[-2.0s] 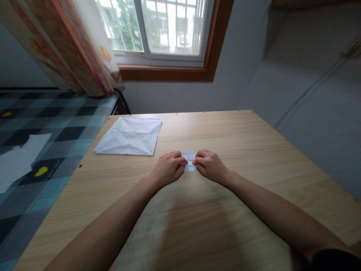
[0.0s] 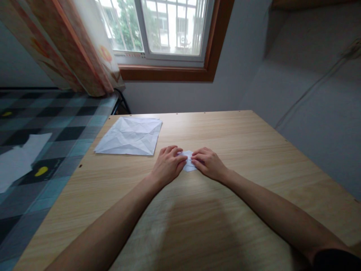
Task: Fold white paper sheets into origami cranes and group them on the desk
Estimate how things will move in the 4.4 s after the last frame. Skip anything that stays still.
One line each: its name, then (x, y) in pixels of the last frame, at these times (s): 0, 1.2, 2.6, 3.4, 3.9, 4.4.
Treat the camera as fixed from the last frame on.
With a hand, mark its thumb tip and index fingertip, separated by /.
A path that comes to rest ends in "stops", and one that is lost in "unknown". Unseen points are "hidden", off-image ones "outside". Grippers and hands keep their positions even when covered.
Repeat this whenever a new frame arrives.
left hand: (185, 162)/(188, 160) (187, 162)/(183, 148) (170, 146)/(172, 144) (189, 168)/(185, 172) (189, 169)/(189, 169) (190, 167)/(184, 171)
right hand: (192, 162)/(190, 163) (187, 163)/(194, 164) (194, 162)/(192, 163) (195, 168)/(195, 172) (193, 161)/(195, 163) (194, 165)/(196, 169)

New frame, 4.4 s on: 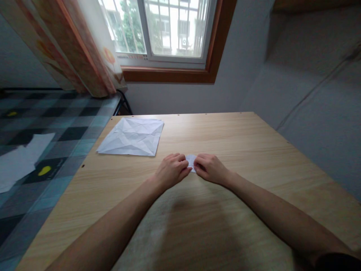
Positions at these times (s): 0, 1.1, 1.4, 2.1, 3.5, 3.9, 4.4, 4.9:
white origami paper crane: (191, 162) (192, 165) (192, 165) (190, 157) (188, 149) (182, 151) (180, 150) (181, 154)
left hand: (191, 168)/(185, 172) (191, 168)/(187, 168) (192, 170)/(188, 164) (191, 158)/(185, 147) (191, 159)/(189, 160) (189, 158)/(190, 158) (189, 159)/(190, 163) (191, 160)/(190, 161)
right hand: (196, 166)/(197, 170) (198, 164)/(194, 167) (194, 167)/(189, 160) (194, 157)/(201, 158) (195, 157)/(197, 157) (194, 163)/(188, 160) (192, 164)/(186, 162) (195, 160)/(190, 157)

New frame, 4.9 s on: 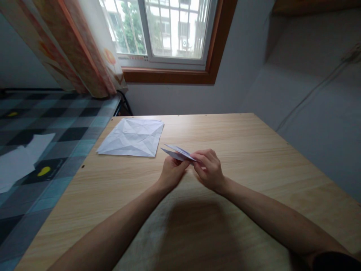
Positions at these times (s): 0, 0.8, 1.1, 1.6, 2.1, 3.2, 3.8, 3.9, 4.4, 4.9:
white origami paper crane: (181, 154) (184, 158) (186, 159) (187, 166) (189, 161) (193, 162) (188, 160) (188, 161) (191, 149) (190, 149)
left hand: (191, 161)/(190, 162) (188, 157)/(186, 156) (183, 150)/(182, 151) (189, 156)/(180, 142) (182, 161)/(186, 158) (194, 160)/(193, 160) (188, 160)/(181, 151) (188, 159)/(180, 151) (186, 160)/(187, 156) (193, 162)/(185, 160)
right hand: (195, 161)/(190, 158) (190, 162)/(189, 154) (191, 161)/(187, 152) (193, 166)/(188, 151) (191, 163)/(192, 160) (193, 160)/(200, 163) (193, 163)/(190, 157) (191, 165)/(188, 160) (193, 159)/(194, 162) (194, 159)/(196, 146)

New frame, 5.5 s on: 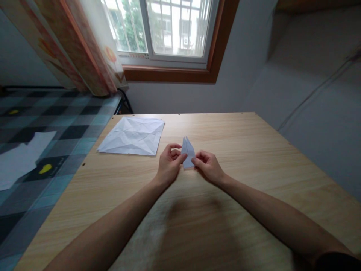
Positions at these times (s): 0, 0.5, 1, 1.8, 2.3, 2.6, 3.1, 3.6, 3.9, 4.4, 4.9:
white origami paper crane: (188, 154) (190, 149) (189, 149) (190, 150) (192, 165) (192, 166) (191, 167) (191, 167) (190, 169) (189, 166) (189, 166)
left hand: (188, 155)/(179, 149) (197, 164)/(193, 166) unknown
right hand: (192, 159)/(195, 160) (192, 161)/(196, 163) (191, 164)/(194, 161) (192, 161)/(199, 156) (199, 159)/(200, 150) (201, 160)/(201, 153) (199, 162)/(202, 162) (198, 160)/(199, 160) (199, 163)/(201, 163) (197, 159)/(201, 160) (201, 158)/(201, 158)

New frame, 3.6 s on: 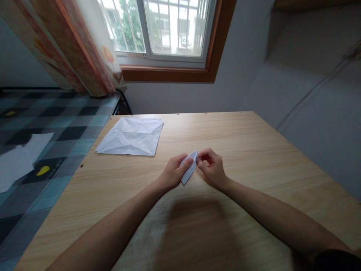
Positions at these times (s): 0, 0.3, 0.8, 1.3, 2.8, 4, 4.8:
white origami paper crane: (190, 167) (189, 169) (188, 166) (188, 166) (189, 156) (189, 159) (191, 148)
left hand: (193, 159)/(189, 169) (195, 162)/(190, 169) (193, 159)/(189, 166) (193, 159)/(190, 166) (196, 166)/(190, 166) (190, 165)/(189, 171) (174, 149)/(167, 145)
right hand: (197, 160)/(198, 160) (198, 162)/(200, 162) (196, 159)/(200, 160) (200, 158)/(199, 158) (191, 165)/(196, 164) (191, 168)/(193, 165) (207, 144)/(212, 143)

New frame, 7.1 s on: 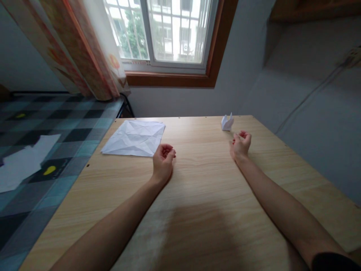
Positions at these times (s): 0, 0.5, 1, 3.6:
left hand: (175, 150)/(171, 150) (163, 147)/(151, 138) (153, 149)/(147, 143) unknown

